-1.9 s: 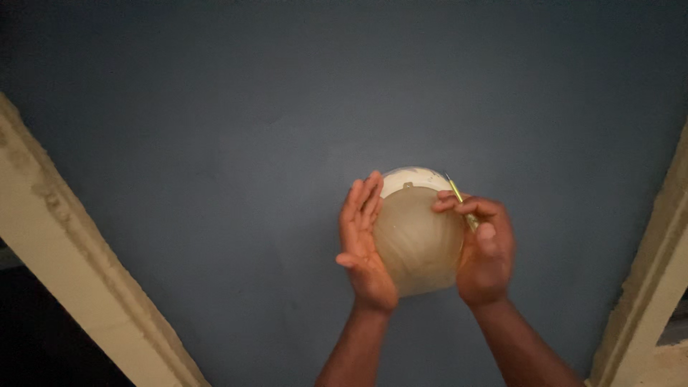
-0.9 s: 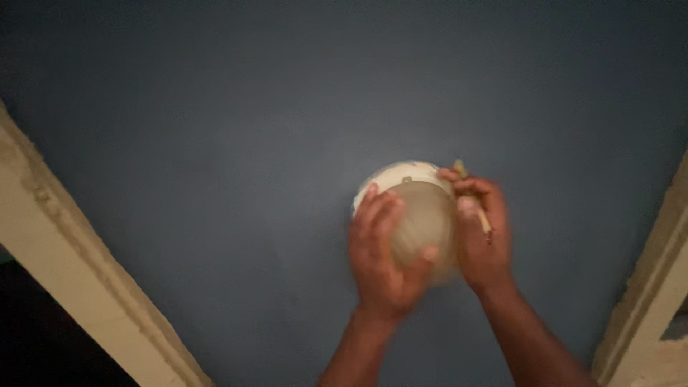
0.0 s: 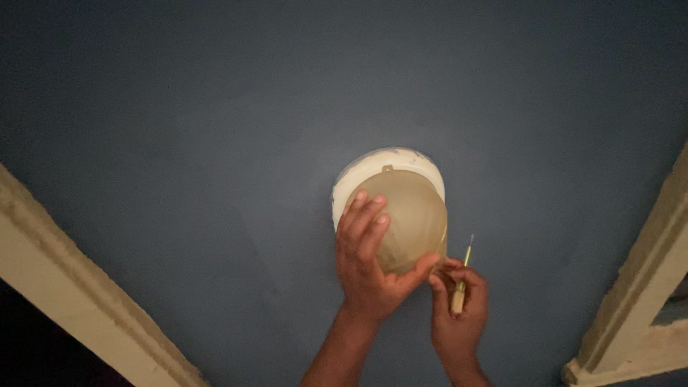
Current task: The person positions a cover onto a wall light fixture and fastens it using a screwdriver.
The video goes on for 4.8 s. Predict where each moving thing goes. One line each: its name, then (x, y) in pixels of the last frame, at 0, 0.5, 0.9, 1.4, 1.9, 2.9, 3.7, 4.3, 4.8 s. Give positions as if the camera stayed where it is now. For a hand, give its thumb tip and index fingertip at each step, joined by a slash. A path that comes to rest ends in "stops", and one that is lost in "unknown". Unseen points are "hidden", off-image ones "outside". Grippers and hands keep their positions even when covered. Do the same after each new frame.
frosted light cover: (396, 224) (395, 231) (389, 234) (385, 235) stops
yellow screwdriver: (463, 277) (493, 258) (434, 220) (422, 207) (418, 209) (412, 213) (414, 212) stops
left hand: (441, 258)/(387, 220) (441, 263)/(397, 220) (434, 259)/(394, 221) (437, 260)/(393, 220) (437, 260)/(393, 222) (436, 261)/(364, 217) (438, 261)/(368, 212) (434, 258)/(351, 212) (434, 255)/(355, 210)
right hand: (434, 280)/(449, 271) (489, 273)/(487, 249) (430, 234)/(438, 211) (414, 218)/(419, 198) (412, 219)/(418, 200) (404, 227)/(418, 211) (407, 221)/(423, 215) (415, 224)/(425, 208) (409, 219)/(425, 205)

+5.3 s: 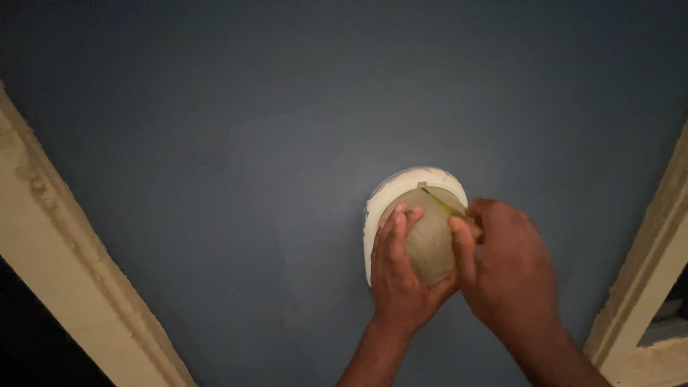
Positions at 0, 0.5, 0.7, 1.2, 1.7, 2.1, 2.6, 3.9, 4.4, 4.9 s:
left hand: (468, 259)/(404, 217) (468, 261)/(402, 216) (451, 264)/(390, 213) (450, 254)/(387, 204) (450, 257)/(388, 205) (449, 257)/(387, 205) (450, 257)/(388, 205) (450, 257)/(388, 205) (462, 267)/(400, 217) (466, 264)/(402, 218)
right hand: (455, 224)/(470, 214) (450, 230)/(460, 214) (447, 227)/(456, 216) (447, 234)/(458, 215) (444, 230)/(462, 218) (445, 229)/(456, 219) (448, 228)/(451, 214) (441, 231)/(465, 225) (441, 229)/(449, 216) (439, 227)/(457, 222)

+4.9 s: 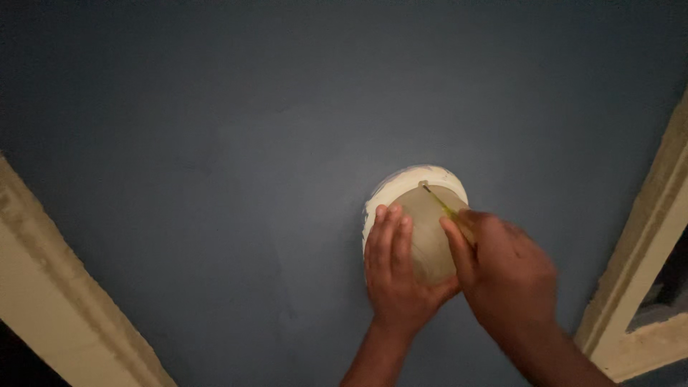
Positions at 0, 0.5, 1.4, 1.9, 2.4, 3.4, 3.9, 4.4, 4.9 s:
left hand: (474, 263)/(407, 219) (472, 270)/(411, 221) (447, 269)/(401, 217) (400, 210)/(378, 169) (396, 187)/(392, 147) (470, 271)/(424, 248) (471, 277)/(431, 254) (436, 297)/(376, 281) (421, 299)/(380, 276)
right hand: (446, 227)/(465, 221) (463, 231)/(457, 216) (456, 223)/(462, 212) (462, 225)/(469, 212) (455, 223)/(464, 213) (455, 232)/(467, 210) (451, 245)/(472, 210) (445, 249)/(467, 215) (443, 252)/(467, 215)

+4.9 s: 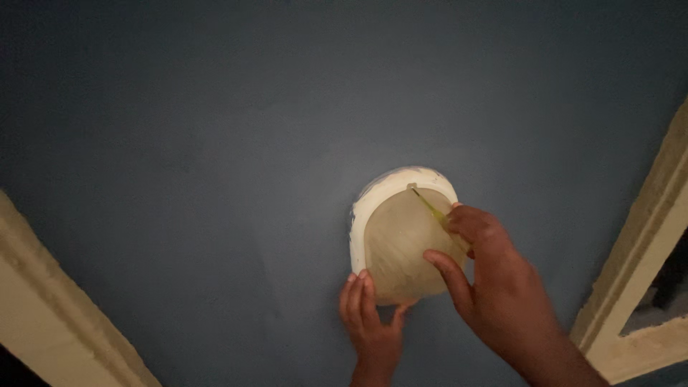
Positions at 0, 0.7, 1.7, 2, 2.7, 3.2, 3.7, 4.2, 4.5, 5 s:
frosted light cover: (414, 245) (417, 243) (407, 250) (405, 248) (403, 244) (401, 242) stops
yellow screwdriver: (443, 219) (444, 218) (441, 220) (438, 218) stops
left hand: (412, 303)/(368, 280) (405, 303)/(373, 278) (396, 162)/(406, 107) (407, 173)/(411, 108) (402, 187)/(408, 118) (399, 187)/(411, 116) (406, 236)/(411, 121) (405, 238)/(407, 121) stops
right hand: (428, 258)/(453, 220) (430, 253)/(454, 212) (442, 240)/(444, 222) (440, 238)/(447, 223) (434, 237)/(440, 218) (405, 258)/(437, 221) (406, 255)/(441, 223) (431, 242)/(439, 224) stops

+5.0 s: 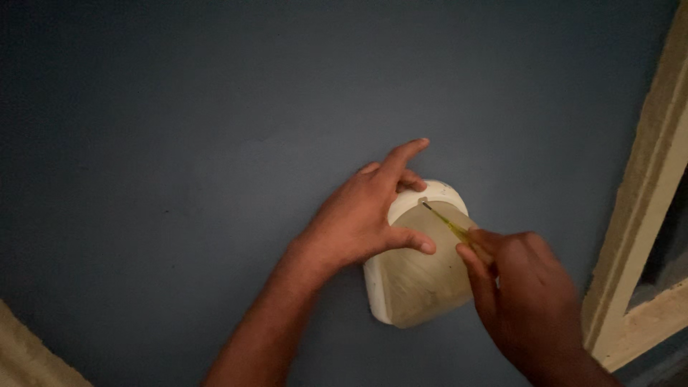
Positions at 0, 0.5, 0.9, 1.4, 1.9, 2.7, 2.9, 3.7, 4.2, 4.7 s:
yellow screwdriver: (462, 234) (456, 232) (460, 226) (465, 232) (462, 222) (467, 226) (473, 219) (468, 225) stops
right hand: (461, 256)/(477, 240) (469, 266)/(465, 242) (478, 263)/(468, 232) (488, 261)/(476, 250) (489, 257)/(475, 226) (481, 258)/(478, 229) (485, 252)/(486, 224) (476, 257)/(478, 225) (471, 255)/(473, 230) (472, 257)/(474, 230)

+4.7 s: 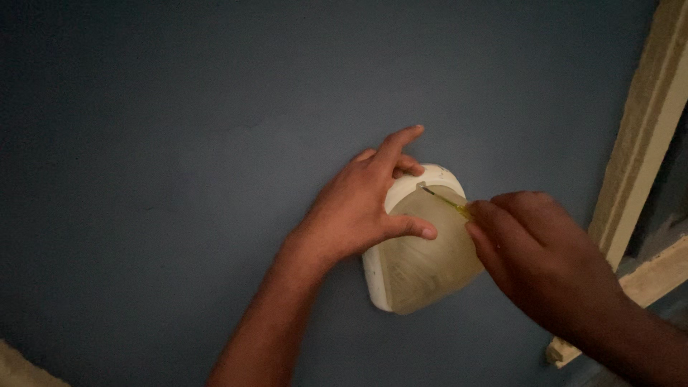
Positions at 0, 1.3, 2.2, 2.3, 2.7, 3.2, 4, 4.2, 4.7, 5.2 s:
yellow screwdriver: (463, 211) (456, 208) (454, 208) (454, 208) (454, 208) (451, 206) stops
right hand: (472, 239)/(473, 212) (463, 239)/(472, 212) (465, 243)/(466, 214) (464, 243)/(467, 215) (461, 241)/(468, 213) (471, 245)/(465, 213) (473, 244)/(460, 210) (461, 237)/(467, 213) (480, 240)/(457, 207) (467, 236)/(462, 205)

